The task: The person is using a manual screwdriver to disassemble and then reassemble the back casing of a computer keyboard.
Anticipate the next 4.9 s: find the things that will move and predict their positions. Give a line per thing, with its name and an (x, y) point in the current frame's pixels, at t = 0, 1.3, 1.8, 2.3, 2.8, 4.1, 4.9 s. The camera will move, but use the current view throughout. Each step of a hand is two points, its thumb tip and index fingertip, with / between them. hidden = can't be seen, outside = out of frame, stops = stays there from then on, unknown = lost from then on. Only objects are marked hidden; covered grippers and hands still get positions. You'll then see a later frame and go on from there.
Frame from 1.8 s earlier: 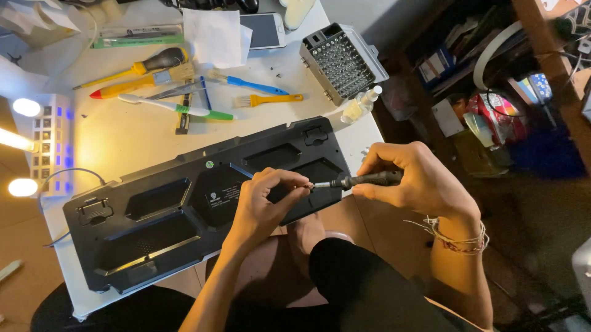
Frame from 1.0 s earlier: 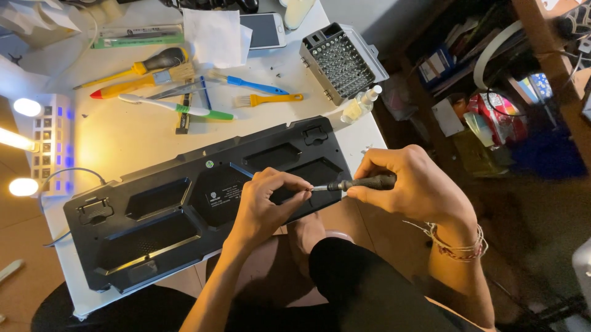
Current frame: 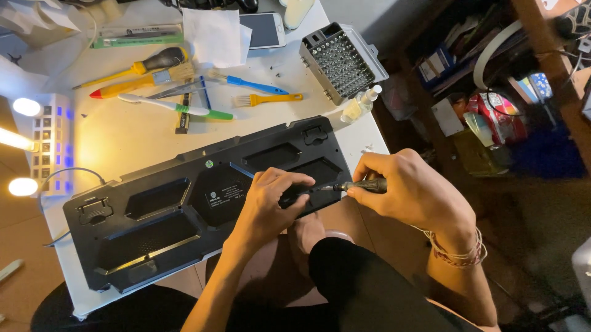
dark-handled precision screwdriver: (355, 186) (315, 193) (331, 191) (322, 191) (322, 192) (321, 195) (328, 194)
left hand: (305, 197)/(312, 183) (307, 200)/(309, 190) (309, 203)/(311, 189) (312, 206)/(315, 182) (310, 207)/(314, 185) (310, 196)/(314, 188) (316, 208)/(313, 183)
right hand: (356, 187)/(358, 184) (335, 198)/(340, 205) (343, 194)/(347, 193) (337, 199)/(343, 202) (338, 190)/(350, 201) (351, 199)/(342, 208) (331, 198)/(348, 198)

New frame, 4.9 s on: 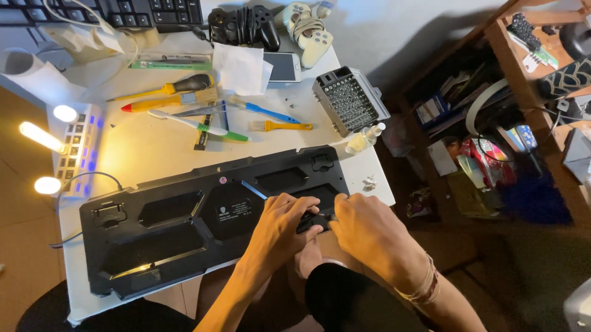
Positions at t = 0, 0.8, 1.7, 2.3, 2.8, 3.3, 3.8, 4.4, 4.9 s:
dark-handled precision screwdriver: (331, 218) (322, 217) (351, 216) (355, 214) (355, 213) (349, 216) (357, 216) (360, 214) (363, 215)
left hand: (317, 231)/(317, 206) (317, 227)/(318, 208) (316, 211)/(319, 208) (317, 213)/(320, 201) (312, 217)/(316, 197) (310, 218)/(313, 195) (318, 217)/(320, 206) stops
right hand: (333, 221)/(349, 223) (340, 223)/(350, 224) (355, 212)/(370, 226) (363, 211)/(374, 228) (362, 212)/(370, 225) (352, 214)/(362, 222) (364, 216)/(367, 225) (360, 213)/(366, 226) (359, 219)/(362, 216)

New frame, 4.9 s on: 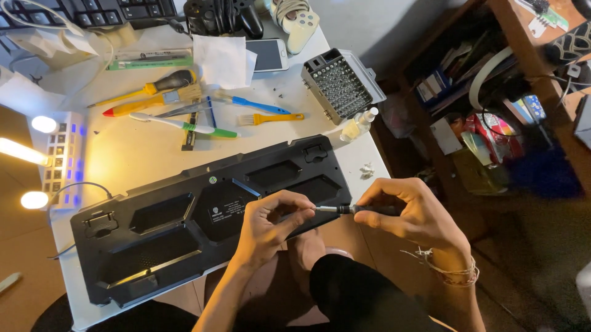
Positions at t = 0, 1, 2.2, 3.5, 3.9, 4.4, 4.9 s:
dark-handled precision screwdriver: (358, 210) (374, 188) (343, 198) (316, 206) (318, 209) (313, 206) (311, 208)
left hand: (314, 214)/(311, 206) (320, 233)/(306, 187) (302, 218)/(303, 223) (308, 224)/(304, 225) stops
right hand: (355, 215)/(357, 211) (368, 192)/(367, 188) (329, 204)/(333, 198) (319, 212)/(352, 210) (324, 210)/(357, 215) (318, 208)/(339, 217) (338, 204)/(337, 215)

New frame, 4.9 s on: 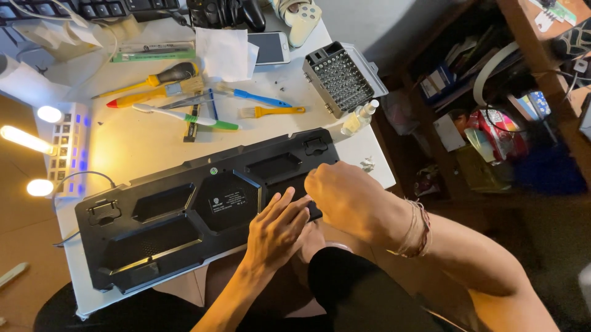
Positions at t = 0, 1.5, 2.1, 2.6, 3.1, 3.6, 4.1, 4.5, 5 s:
dark-handled precision screwdriver: (310, 198) (329, 201) (323, 203) (355, 201) (356, 199) (359, 193) (361, 197) (362, 200) (364, 204)
left hand: (308, 215)/(303, 215) (312, 215)/(313, 209) (311, 215)/(311, 212) (313, 208)/(307, 197) (315, 201)/(308, 200) (312, 195)/(306, 191) (313, 194)/(308, 189) (318, 199)/(312, 194) (322, 211)/(310, 187)
right hand: (337, 195)/(335, 206) (339, 206)/(348, 207) (333, 209)/(337, 201) (354, 206)/(359, 201) (354, 204)/(361, 198) (360, 200)/(367, 192) (363, 205)/(370, 195) (362, 210)/(371, 199) (369, 213)/(373, 206)

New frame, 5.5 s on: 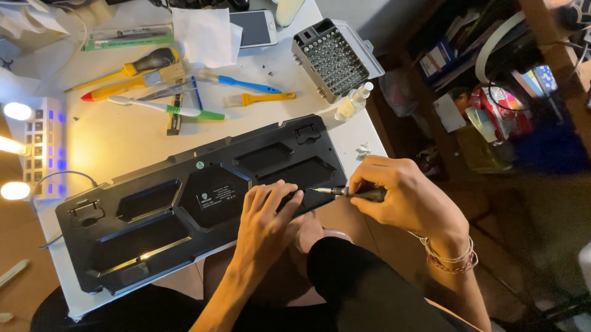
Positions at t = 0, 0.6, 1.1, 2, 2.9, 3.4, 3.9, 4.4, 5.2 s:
dark-handled precision screwdriver: (351, 192) (342, 194) (334, 195) (326, 198) stops
left hand: (302, 212)/(301, 195) (287, 211)/(298, 203) (293, 210)/(298, 203) (294, 211)/(297, 202) (296, 210)/(297, 202) (298, 210)/(297, 202) stops
right hand: (358, 198)/(357, 194) (351, 199)/(349, 196) (342, 197)/(341, 196) (342, 199)/(338, 204) (343, 199)/(346, 212) (342, 198)/(343, 207) (341, 198)/(342, 207) (342, 198)/(344, 208) (336, 200)/(332, 203)

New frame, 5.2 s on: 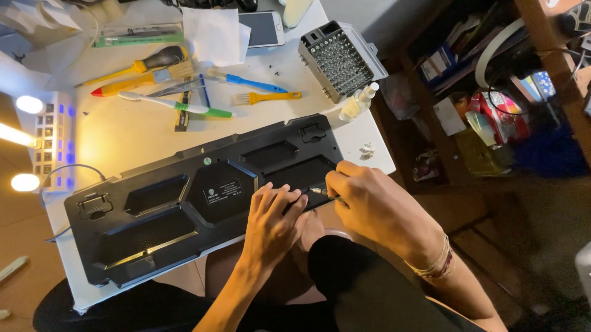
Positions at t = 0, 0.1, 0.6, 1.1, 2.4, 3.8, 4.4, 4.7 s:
dark-handled precision screwdriver: (329, 193) (329, 192) (330, 192) (331, 192) (360, 203) (372, 209) (351, 211) (349, 203)
left hand: (305, 209)/(307, 198) (304, 207)/(305, 198) (305, 209)/(306, 201) (302, 210)/(305, 200) (298, 208)/(301, 197) (297, 198)/(303, 200) (315, 201)/(311, 195) (301, 190)/(301, 193)
right hand: (342, 195)/(337, 199) (342, 195)/(337, 196) (343, 194)/(339, 200) (343, 196)/(342, 199) (365, 204)/(368, 203) (376, 208)/(378, 207) (353, 213)/(357, 209) (350, 207)/(355, 204)

